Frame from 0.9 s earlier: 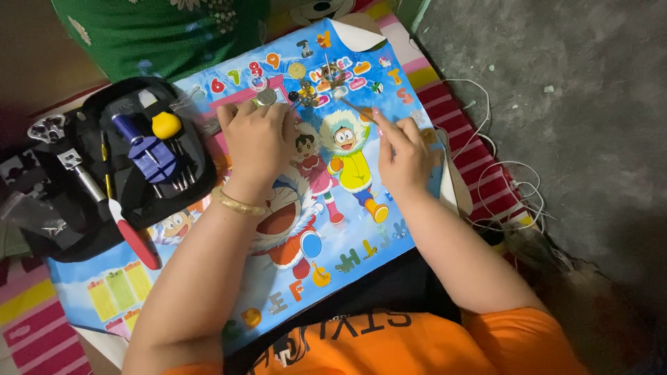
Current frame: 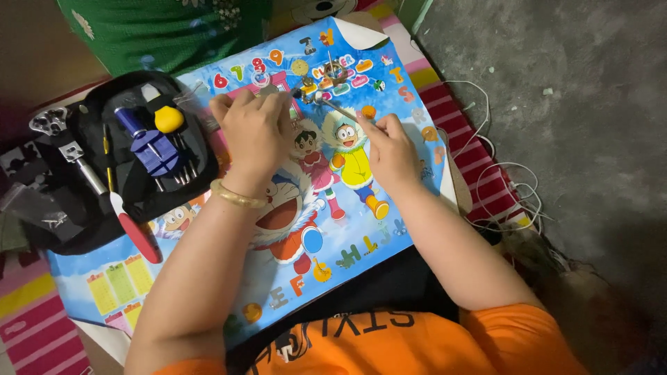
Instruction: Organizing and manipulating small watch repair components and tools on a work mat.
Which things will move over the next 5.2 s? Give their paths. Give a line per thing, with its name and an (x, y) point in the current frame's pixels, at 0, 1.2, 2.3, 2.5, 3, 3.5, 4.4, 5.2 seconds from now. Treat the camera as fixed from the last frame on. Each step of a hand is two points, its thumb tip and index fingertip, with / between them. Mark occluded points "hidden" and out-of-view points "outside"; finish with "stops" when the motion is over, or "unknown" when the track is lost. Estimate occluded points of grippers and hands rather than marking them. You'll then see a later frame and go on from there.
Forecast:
thin metal screwdriver: hidden (287, 102) (283, 108) (280, 112) (281, 115) (284, 115) (286, 114) (283, 109)
small silver watch movement: (325, 97) (323, 98) (328, 91) (322, 100) (323, 109) (319, 111) (313, 113) (310, 113)
left hand: (280, 103)/(286, 103) (283, 109)/(281, 108) (285, 113)/(284, 108) (274, 117)/(274, 112) (277, 120)/(277, 115) (275, 121)/(277, 119) (278, 117)/(278, 116) (271, 116)/(272, 114)
right hand: (375, 136)/(359, 118) (371, 133)/(361, 119) (376, 127)/(371, 122) (371, 130)/(365, 123) (371, 130)/(366, 122) (370, 131)/(369, 129) (372, 136)/(351, 120) (380, 131)/(362, 116)

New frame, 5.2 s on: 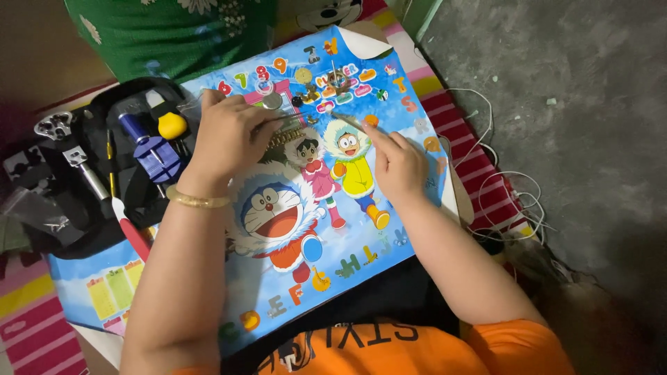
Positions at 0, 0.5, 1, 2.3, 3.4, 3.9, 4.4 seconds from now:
metal tweezers: (352, 123) (350, 122) (341, 124) (342, 124) (355, 119) (351, 124) (337, 130)
right hand: (382, 141)/(365, 125) (380, 141)/(364, 124) (374, 141)/(356, 125) (375, 141)/(359, 127) (380, 137)/(371, 114) (372, 140)/(371, 135) (359, 149)/(353, 136)

